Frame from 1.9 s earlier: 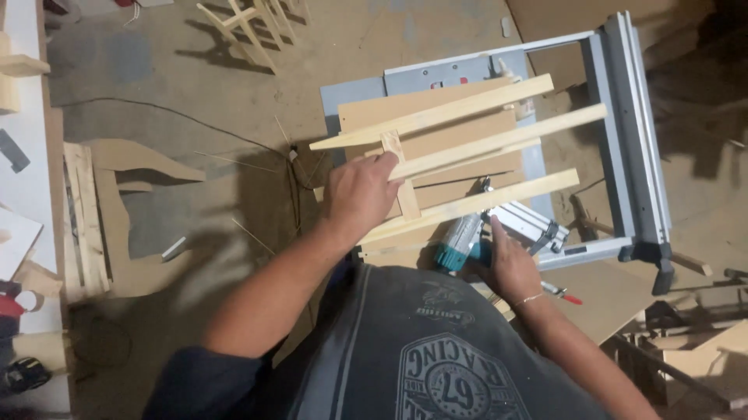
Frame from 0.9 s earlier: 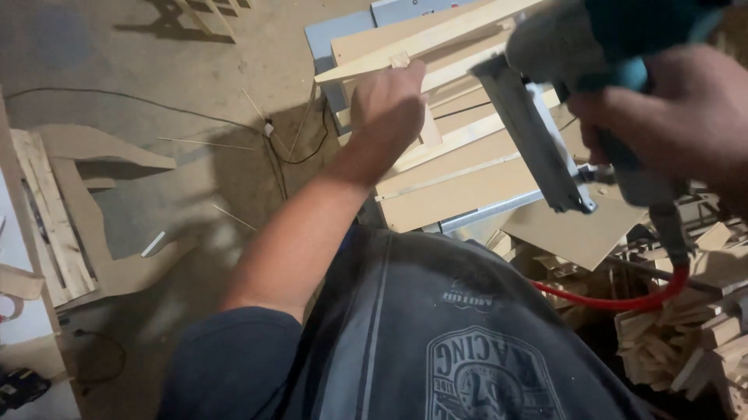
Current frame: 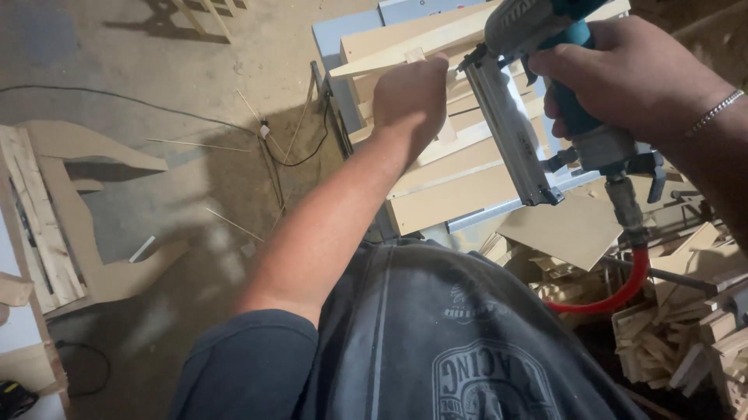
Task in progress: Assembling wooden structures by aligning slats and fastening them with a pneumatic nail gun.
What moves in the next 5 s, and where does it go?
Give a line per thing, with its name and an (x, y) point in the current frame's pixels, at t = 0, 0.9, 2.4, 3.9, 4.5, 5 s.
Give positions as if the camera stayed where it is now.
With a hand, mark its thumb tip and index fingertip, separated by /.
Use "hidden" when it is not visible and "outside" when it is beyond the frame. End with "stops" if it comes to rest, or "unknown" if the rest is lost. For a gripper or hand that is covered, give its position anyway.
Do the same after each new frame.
teal pneumatic nail gun: (561, 76) (649, 94) (536, 32) (506, 45) stops
four-legged wooden plant stand: (458, 99) (481, 92) (459, 63) (448, 63) (450, 56) (446, 56)
right hand: (540, 63)/(550, 105) (626, 89)/(622, 114) (516, 82)/(528, 113) (491, 96)/(506, 116) (491, 96)/(509, 121) (488, 98)/(505, 125)

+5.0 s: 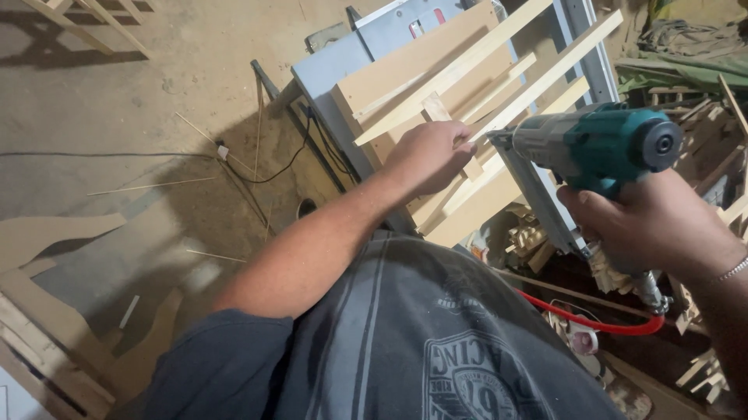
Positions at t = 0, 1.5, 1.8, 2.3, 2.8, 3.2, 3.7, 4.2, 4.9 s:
teal pneumatic nail gun: (584, 157) (531, 174) (509, 176) (498, 173) (516, 176) stops
four-legged wooden plant stand: (479, 117) (551, 120) (541, 117) (535, 119) (548, 112) (513, 107) outside outside outside
left hand: (469, 143)/(464, 160) (501, 142)/(482, 125) (504, 143)/(488, 121) (511, 131)/(486, 123) (472, 181)/(448, 159) (392, 264)/(390, 282) (717, 146)/(588, 82) outside outside/(727, 126)
right hand: (565, 194)/(585, 217) (535, 198)/(534, 169) (520, 195)/(511, 173) (500, 216)/(510, 178) (550, 152)/(578, 115) (510, 113)/(505, 95) outside outside outside

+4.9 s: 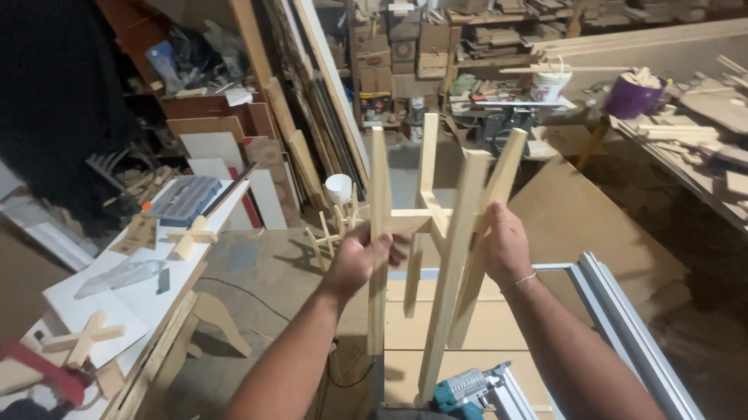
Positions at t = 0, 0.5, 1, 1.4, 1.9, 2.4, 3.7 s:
four-legged wooden plant stand: (432, 239) (342, 265) (216, 301) (142, 297) (129, 318) (173, 273) (301, 131)
left hand: (394, 236)/(397, 239) (347, 298)/(331, 295) (277, 328)/(268, 326) (220, 332)/(209, 342) (214, 365)/(203, 368) (221, 336)/(208, 350) (242, 247)/(226, 254)
right hand: (500, 201)/(476, 230) (451, 219)/(409, 220) (304, 301)/(312, 330) (273, 311)/(279, 315) (249, 336)/(259, 338) (277, 303)/(288, 313) (345, 167)/(348, 172)

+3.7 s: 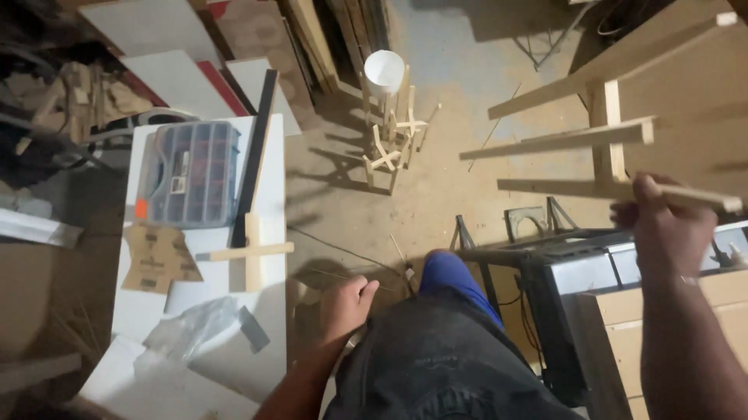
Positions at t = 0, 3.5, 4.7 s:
four-legged wooden plant stand: (608, 134) (438, 85) (438, 85)
white plastic pot: (383, 72) (190, 101) (452, 45)
left hand: (375, 284)/(359, 303) (371, 190)/(367, 203) (379, 151)/(372, 162)
right hand: (641, 180)/(632, 182) (234, 124)/(217, 123) (455, 63)/(464, 60)

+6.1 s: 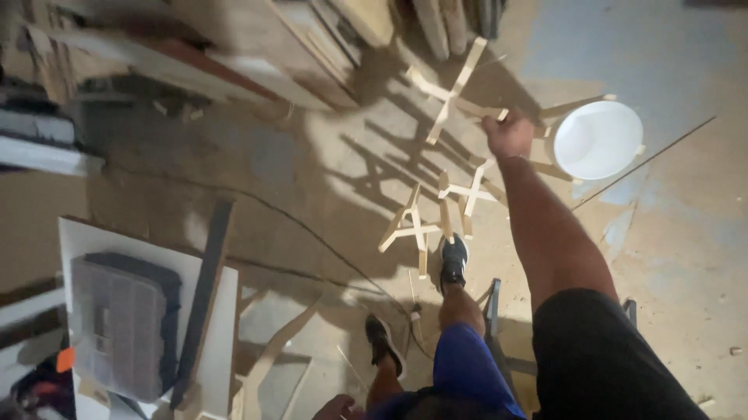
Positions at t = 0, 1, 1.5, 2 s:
four-legged wooden plant stand: (453, 98) outside outside outside
left hand: (356, 404)/(354, 399) outside outside outside
right hand: (488, 120)/(499, 122) outside outside outside

